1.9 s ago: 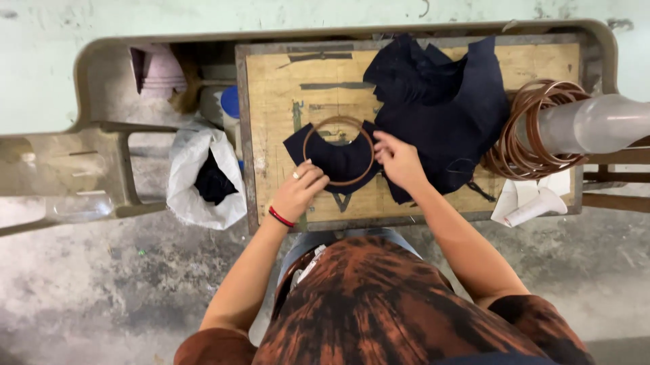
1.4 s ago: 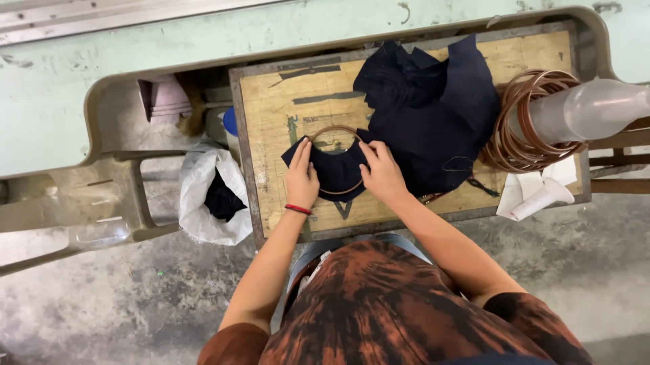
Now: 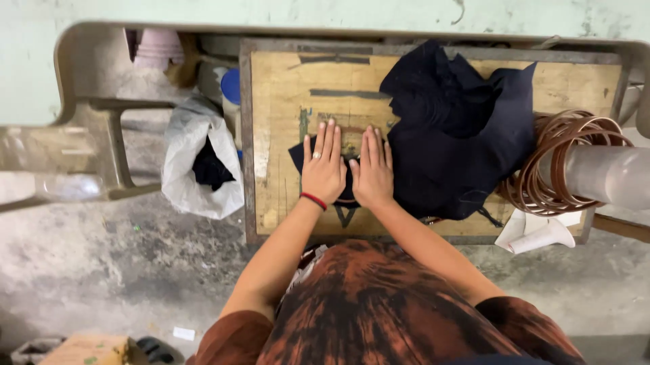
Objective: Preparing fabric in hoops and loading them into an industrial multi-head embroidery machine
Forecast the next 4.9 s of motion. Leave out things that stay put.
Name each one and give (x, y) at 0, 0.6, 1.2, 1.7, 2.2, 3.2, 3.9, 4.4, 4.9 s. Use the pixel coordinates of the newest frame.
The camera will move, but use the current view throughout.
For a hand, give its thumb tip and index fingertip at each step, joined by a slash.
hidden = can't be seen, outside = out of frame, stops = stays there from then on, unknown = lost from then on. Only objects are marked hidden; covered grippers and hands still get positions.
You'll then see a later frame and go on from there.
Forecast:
brown embroidery hoop: (346, 164) (347, 165) (349, 164) (344, 170) (349, 178) outside outside outside outside
curved navy fabric piece: (345, 176) (346, 178) (348, 180) (341, 182) (347, 192) outside outside outside outside
left hand: (343, 157)/(340, 127) (341, 162)/(347, 149) (344, 158)/(346, 153) (342, 162)/(347, 134) (334, 158)/(333, 148) (449, 363)/(459, 358) outside outside outside
right hand: (350, 159)/(364, 132) (349, 163)/(350, 155) (357, 158)/(356, 150) (362, 168)/(349, 136) (354, 154)/(354, 153) outside outside outside outside

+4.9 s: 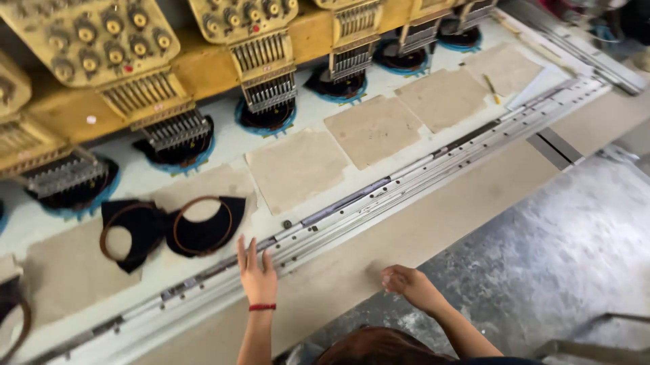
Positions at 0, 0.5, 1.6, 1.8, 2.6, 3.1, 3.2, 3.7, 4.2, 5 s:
left hand: (265, 252)/(255, 239) (292, 205)/(294, 202) (285, 135)/(290, 135) (278, 124)/(278, 125) (287, 118)/(290, 118) (276, 117)/(279, 116) (277, 113)/(280, 113) (274, 111)/(276, 114) (287, 130)/(288, 129) (276, 120)/(273, 121)
right hand: (387, 278)/(382, 278) (396, 238)/(391, 246) (298, 114)/(296, 109) (273, 95)/(266, 94) (293, 119)/(283, 103) (280, 95)/(279, 94) (280, 93)/(279, 92) (279, 91)/(279, 92) (282, 109)/(277, 109) (282, 113)/(280, 112)

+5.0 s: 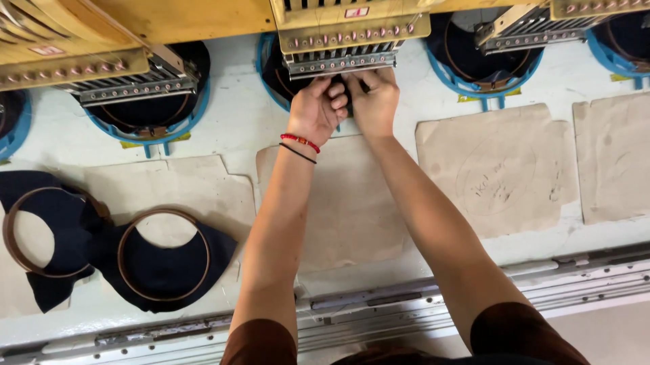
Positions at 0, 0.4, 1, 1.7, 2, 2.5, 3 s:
left hand: (333, 78)/(328, 80) (329, 79)/(330, 77) (329, 81)/(328, 80) (331, 79)/(331, 78) (334, 67)/(330, 77) (249, 85)/(251, 83) (294, 146)/(264, 120)
right hand: (351, 74)/(347, 72) (349, 76)/(346, 78) (348, 76)/(345, 79) (349, 75)/(346, 81) (345, 72)/(345, 75) (460, 179)/(464, 158) outside

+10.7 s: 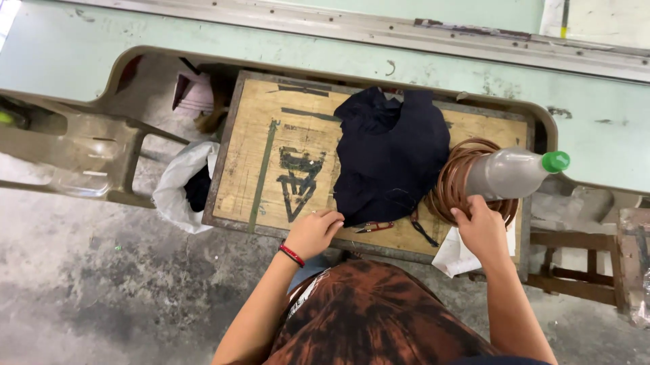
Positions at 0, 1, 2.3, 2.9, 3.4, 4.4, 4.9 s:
brown outer hoop ring: (462, 193) (296, 173) (299, 168) stops
brown inner hoop ring: (462, 193) (302, 175) (302, 169) stops
left hand: (341, 224)/(343, 220) (268, 176)/(275, 173) (280, 183)/(269, 155) (280, 183)/(272, 156) (294, 198)/(269, 152) (291, 202)/(269, 149) (293, 190)/(272, 151)
right hand: (454, 213)/(465, 205) (326, 167)/(323, 167) (326, 179)/(333, 157) (323, 179)/(330, 153) (321, 175)/(323, 147) stops

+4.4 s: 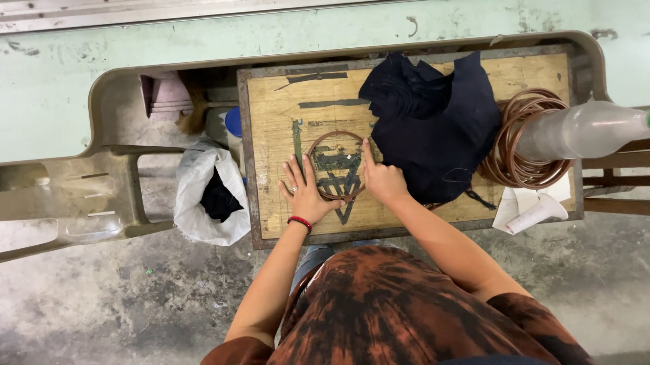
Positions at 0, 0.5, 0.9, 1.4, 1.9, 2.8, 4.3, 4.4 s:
brown inner hoop ring: (337, 164) (339, 165) (339, 166) (310, 124) (299, 113) stops
curved navy fabric piece: (442, 138) (442, 138) (442, 138) (442, 138) (432, 114) (337, 179) stops
left hand: (345, 206)/(305, 155) (344, 193)/(309, 156) (343, 196)/(342, 182) (312, 162)/(315, 159) (375, 183)/(365, 138) (347, 213)/(343, 183) (325, 198)/(336, 184) (325, 200)/(337, 184)
right hand: (367, 167)/(364, 140) (369, 169)/(365, 140) (369, 171)/(366, 141) (422, 129)/(413, 106) (417, 146)/(423, 146) (357, 164)/(357, 155) (372, 183)/(352, 180) (371, 188)/(349, 178)

